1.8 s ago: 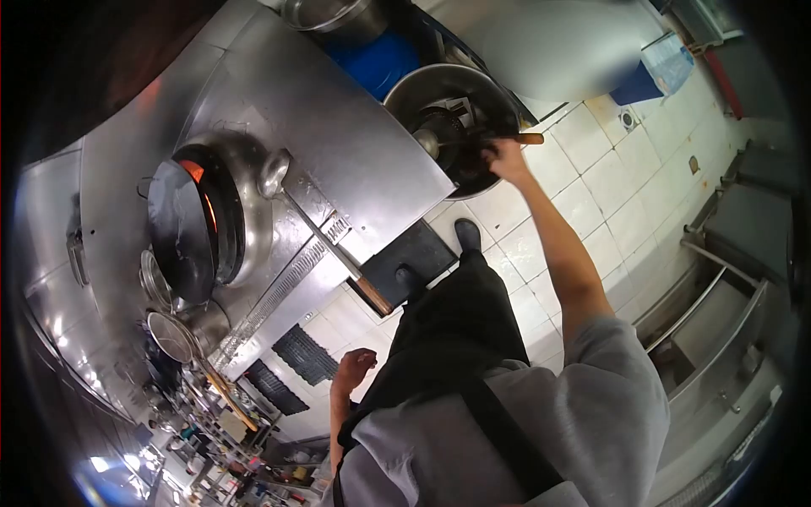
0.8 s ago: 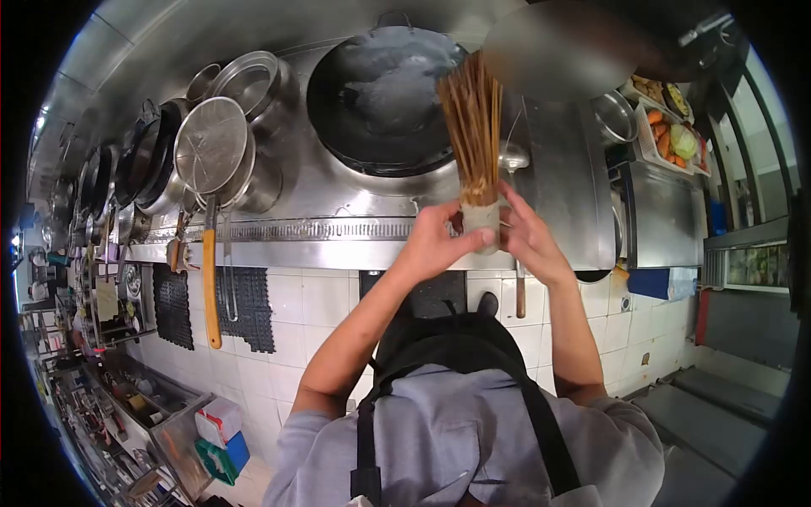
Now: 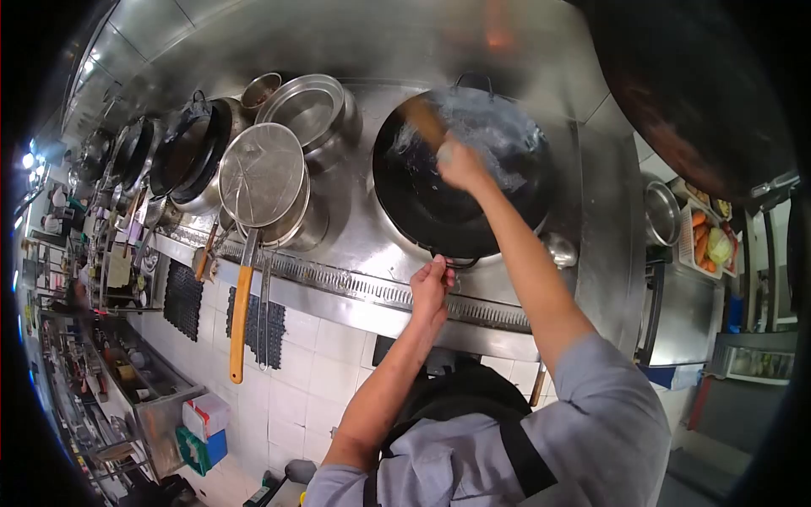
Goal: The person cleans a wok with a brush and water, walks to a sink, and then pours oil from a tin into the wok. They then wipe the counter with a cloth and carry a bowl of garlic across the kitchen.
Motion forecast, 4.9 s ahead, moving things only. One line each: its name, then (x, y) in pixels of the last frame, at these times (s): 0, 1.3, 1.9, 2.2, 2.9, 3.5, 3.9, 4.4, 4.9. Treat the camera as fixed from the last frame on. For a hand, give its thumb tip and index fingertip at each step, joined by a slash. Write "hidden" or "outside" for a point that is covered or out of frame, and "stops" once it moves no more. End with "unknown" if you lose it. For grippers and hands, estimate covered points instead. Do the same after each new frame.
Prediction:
black wok: (461, 174) (464, 176) (464, 176) (465, 177) (475, 180) (459, 187) (474, 200) (498, 233) (465, 237)
bamboo wok brush: (428, 128) (461, 122) (489, 225) (452, 176) (440, 228) (593, 252) (583, 309) (530, 207) (551, 311)
left hand: (440, 256)/(447, 264) (383, 367)/(387, 365) (383, 361)/(386, 362) (494, 274)/(488, 272) (397, 296)/(396, 294) (354, 215)/(360, 231) (367, 224)/(367, 249) (422, 303)/(414, 312) (369, 264)/(373, 284)
right hand: (443, 159)/(453, 129) (487, 155)/(486, 129) (526, 247)/(508, 215) (472, 212)/(470, 179) (475, 260)/(466, 230) (604, 302)/(615, 266) (584, 345)/(593, 325) (518, 233)/(529, 219) (546, 348)/(561, 325)

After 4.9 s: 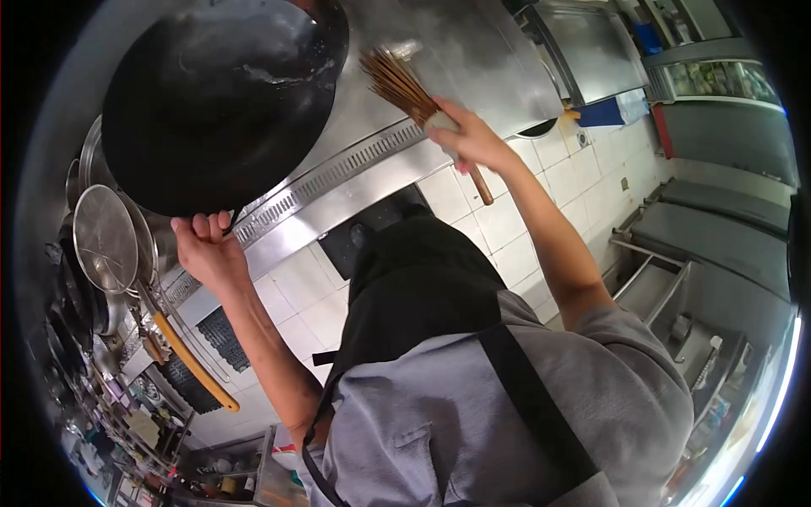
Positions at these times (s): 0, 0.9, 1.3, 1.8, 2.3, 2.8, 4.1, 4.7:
black wok: (222, 104) (226, 57) (228, 57) (226, 62) (229, 60) (226, 60) (235, 52) (250, 53)
bamboo wok brush: (408, 95) outside outside outside (231, 28) (236, 113) (263, 74) (566, 96)
left hand: (179, 215)/(193, 227) (275, 122)/(261, 107) (282, 123)/(268, 115) (275, 131)/(266, 121) (287, 158)/(259, 131) (266, 142)/(264, 143) (271, 139)/(259, 142) (368, 285)/(361, 273)
right hand: (434, 134)/(437, 102) outside outside (278, 4)/outside (259, 46)/(248, 26) (277, 89)/(247, 75) (303, 55)/(283, 50) (561, 114)/(572, 113)

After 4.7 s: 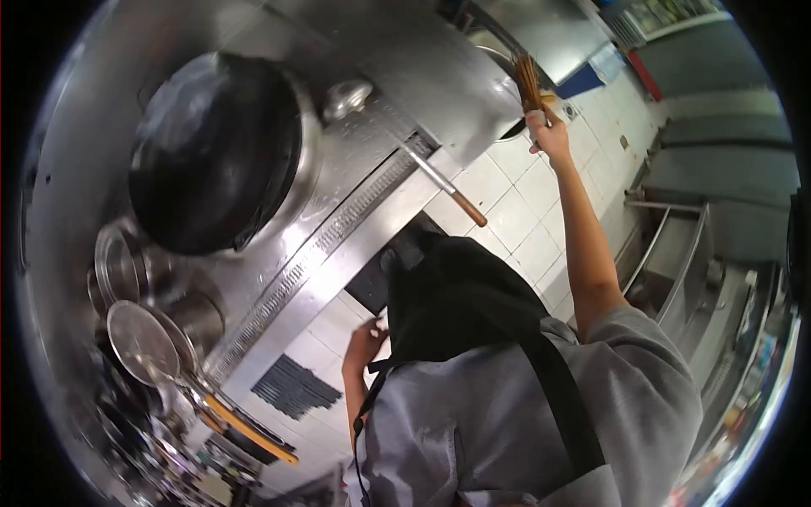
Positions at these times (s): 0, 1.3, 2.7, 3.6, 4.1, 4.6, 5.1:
left hand: (388, 331)/(380, 320) (540, 232)/(533, 229) (670, 213)/(664, 208) (662, 229)/(655, 222) (577, 297)/(569, 293) (548, 387)/(545, 384) (539, 383)/(537, 380)
right hand: (529, 115)/(541, 106) (659, 241)/(659, 236) (709, 293)/(709, 292) (685, 306)/(686, 306) (692, 219)/(695, 214) (547, 249)/(544, 245) (400, 231)/(396, 229)

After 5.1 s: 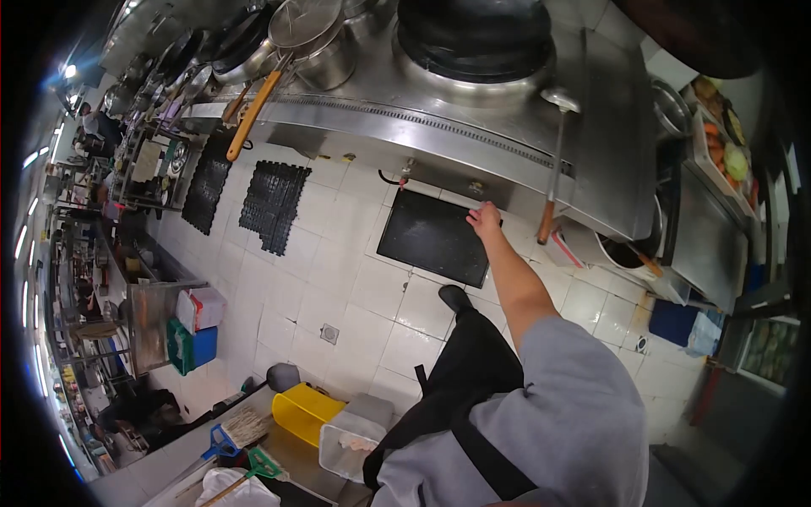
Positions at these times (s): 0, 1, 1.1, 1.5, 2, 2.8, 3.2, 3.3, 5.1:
red and white soya oil tin: (205, 309) (205, 309) (205, 309) (205, 309) (205, 309) (205, 309) (205, 309) (205, 309) (163, 293)
translucent plastic cover: (193, 308) (193, 308) (193, 308) (193, 308) (193, 308) (152, 315) (115, 294) (118, 295) (94, 295)
left hand: (383, 431)/(384, 429) (307, 400)/(310, 399) (269, 378)/(272, 376) (246, 369)/(249, 367) (207, 376)/(209, 376) (150, 352)/(153, 354) (92, 321)/(91, 324) (91, 319)/(91, 321) (171, 317)/(176, 313)
right hand: (484, 203)/(482, 201) (342, 203)/(343, 201) (323, 226)/(326, 225) (237, 253)/(240, 250) (179, 300)/(183, 296) (149, 309)/(150, 307) (112, 277)/(114, 275) (114, 275)/(109, 267) (132, 299)/(138, 299)

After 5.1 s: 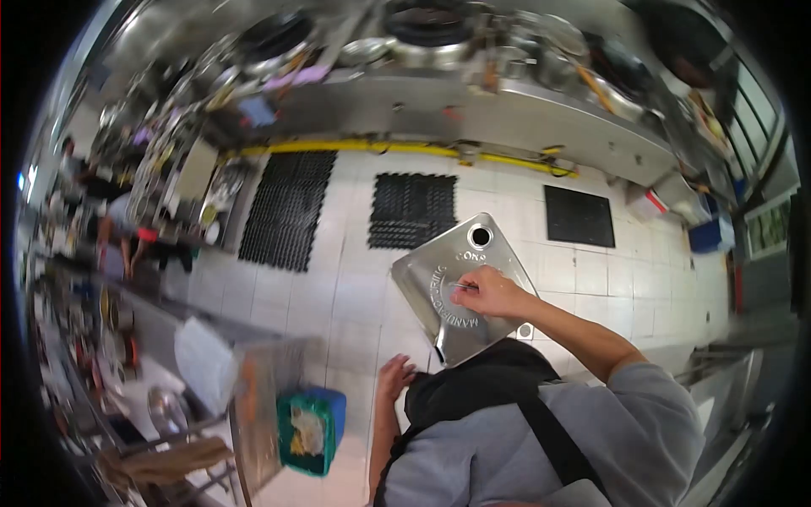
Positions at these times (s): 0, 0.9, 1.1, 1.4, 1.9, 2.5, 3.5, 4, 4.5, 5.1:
red and white soya oil tin: (464, 292) (655, 203) (662, 191) (657, 159) (646, 121) (638, 95) (646, 86) (648, 81) (649, 78) (650, 74)
left hand: (398, 364)/(397, 356) (621, 183)/(610, 194) (634, 160)/(625, 170) (641, 148)/(639, 159) (646, 120)/(647, 129) (659, 85)/(658, 98) (677, 60)/(671, 71) (681, 53)/(675, 63) (684, 49)/(676, 57) (686, 44)/(678, 51)
right hand: (455, 301)/(466, 298) (709, 170)/(706, 175) (713, 161)/(710, 166) (705, 129)/(704, 135) (688, 86)/(686, 92) (668, 62)/(666, 67) (664, 56)/(660, 67) stops

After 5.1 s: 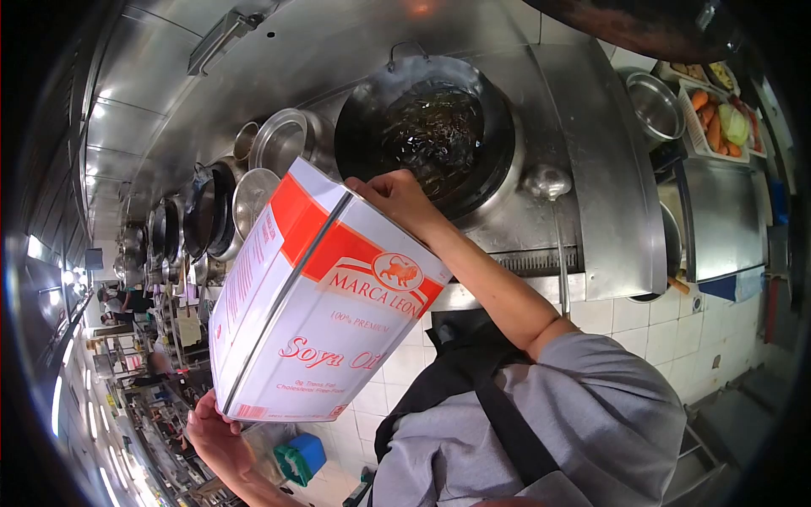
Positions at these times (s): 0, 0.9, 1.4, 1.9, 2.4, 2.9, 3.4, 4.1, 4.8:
black wok: (423, 136) (423, 136) (423, 136) (423, 136) (423, 136) (423, 136) (423, 136) (422, 149) (403, 179)
red and white soya oil tin: (322, 298) (320, 289) (319, 284) (317, 283) (331, 292) (344, 344) (376, 441) (498, 374) (480, 371)
left hand: (185, 408)/(213, 391) (174, 407)/(205, 383) (168, 404)/(200, 379) (166, 406)/(194, 379) (213, 421)/(236, 400) (371, 416)/(364, 403) (372, 431)/(370, 425) (401, 209)/(409, 216) (414, 307)/(419, 305)
right hand: (347, 185)/(364, 213) (356, 171)/(371, 197) (361, 166)/(371, 190) (363, 160)/(371, 187) (341, 174)/(367, 197) (286, 379)/(319, 356) (367, 445)/(381, 433) (476, 385)/(492, 382) (467, 381)/(479, 378)

